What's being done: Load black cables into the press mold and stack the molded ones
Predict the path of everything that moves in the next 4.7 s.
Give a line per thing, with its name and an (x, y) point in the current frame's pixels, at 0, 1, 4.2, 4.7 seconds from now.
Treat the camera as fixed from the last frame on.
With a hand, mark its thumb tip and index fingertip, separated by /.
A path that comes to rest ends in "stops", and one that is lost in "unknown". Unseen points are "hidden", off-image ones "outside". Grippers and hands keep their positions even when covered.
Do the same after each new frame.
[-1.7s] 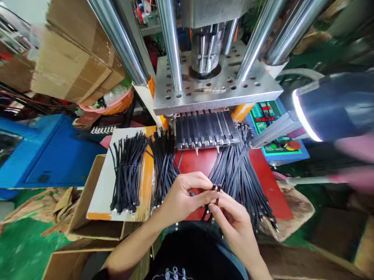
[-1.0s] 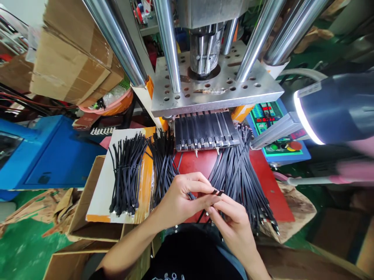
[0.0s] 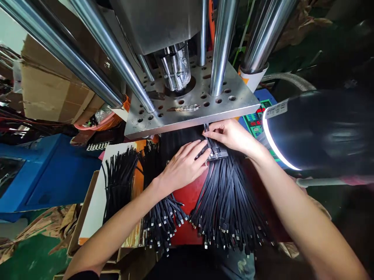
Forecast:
left hand: (205, 166)/(210, 153) (215, 149)/(208, 132) outside/(169, 273) (209, 164)/(200, 141)
right hand: (202, 134)/(212, 141) (217, 133)/(210, 124) (323, 239)/(322, 238) (261, 192)/(255, 190)

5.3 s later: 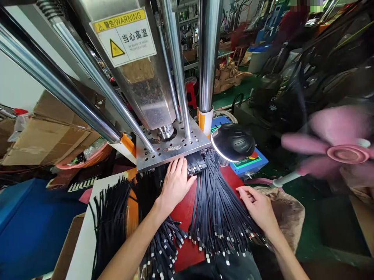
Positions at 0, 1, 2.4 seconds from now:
left hand: (193, 175)/(187, 160) (194, 216)/(197, 212) (215, 275)/(210, 228)

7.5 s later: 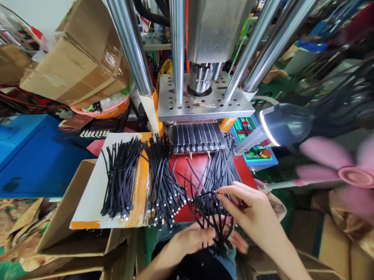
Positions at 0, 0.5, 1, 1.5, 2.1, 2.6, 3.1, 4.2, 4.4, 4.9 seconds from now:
bunch of molded black cables: (212, 212) (218, 225) (190, 222) (120, 178) hidden hidden hidden hidden hidden hidden
small bunch of flat black cables: hidden hidden hidden hidden hidden (191, 204) (186, 211) (197, 200) (196, 196) (193, 169)
left hand: (213, 231)/(239, 235) (237, 245)/(241, 259) (192, 264)/(195, 268) unknown
right hand: (217, 194)/(214, 201) (292, 221)/(298, 232) (194, 212)/(181, 211) (127, 164)/(133, 164) (180, 198)/(183, 207) (198, 193)/(202, 197) (202, 258)/(204, 253) (196, 205)/(189, 212) (191, 204)/(192, 218) (185, 170)/(197, 180)

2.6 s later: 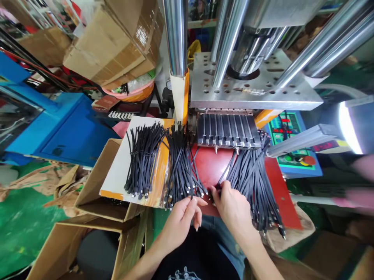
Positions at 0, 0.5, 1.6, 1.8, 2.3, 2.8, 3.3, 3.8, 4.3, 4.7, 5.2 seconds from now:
small bunch of flat black cables: (209, 196) (209, 203) (224, 195) (223, 191) (218, 162) (207, 128) (208, 128) (210, 133) (207, 129) hidden hidden
left hand: (198, 197)/(207, 207) (212, 198)/(227, 214) (232, 187)/(235, 194) (230, 187)/(234, 195) (206, 122)/(207, 124) (197, 146)/(206, 141) (203, 150)/(209, 138) (210, 146)/(209, 127) (204, 115)/(204, 114) (176, 167)/(174, 172) (226, 195)/(212, 202)
right hand: (216, 187)/(220, 191) (219, 252)/(220, 247) (219, 200)/(211, 205) (214, 197)/(213, 211) (212, 161)/(222, 174) (201, 115)/(212, 127) (207, 117)/(207, 120) (217, 125)/(208, 119) (216, 113)/(210, 107) (236, 181)/(239, 186) (228, 205)/(229, 220)

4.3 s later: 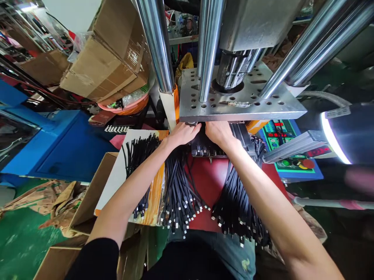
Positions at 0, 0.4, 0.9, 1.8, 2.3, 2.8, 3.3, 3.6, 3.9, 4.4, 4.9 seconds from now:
small bunch of flat black cables: hidden hidden (218, 204) (225, 211) (225, 209) (227, 210) (209, 188) (223, 172) (213, 138) stops
left hand: (198, 127)/(197, 126) (173, 181)/(170, 187) (221, 213)/(208, 222) (218, 247)/(210, 248) (236, 206)/(228, 211) (232, 197)/(233, 200) (221, 164)/(216, 172) (204, 130)/(204, 133) (205, 143)/(212, 138) (211, 160)/(215, 150) (218, 167)/(216, 148)
right hand: (209, 124)/(203, 119) (234, 193)/(239, 199) (226, 224)/(228, 242) (222, 215)/(221, 230) (218, 218)/(224, 243) (228, 216)/(220, 214) (202, 211)/(208, 226) (216, 174)/(229, 188) (209, 131)/(219, 142) (212, 133)/(213, 136) (226, 146)/(215, 140)

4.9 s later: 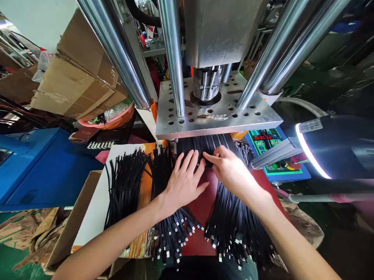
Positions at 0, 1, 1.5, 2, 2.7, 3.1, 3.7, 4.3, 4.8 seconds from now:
small bunch of flat black cables: hidden hidden hidden hidden (212, 228) (223, 240) (216, 238) (213, 229) (226, 171)
right hand: (212, 157)/(201, 151) (226, 186)/(228, 182) (230, 197)/(232, 199) (231, 204)/(228, 208) (238, 215)/(237, 224) (217, 262)/(222, 269) (214, 245)/(205, 250) (207, 229)/(211, 248) (217, 178)/(229, 190)

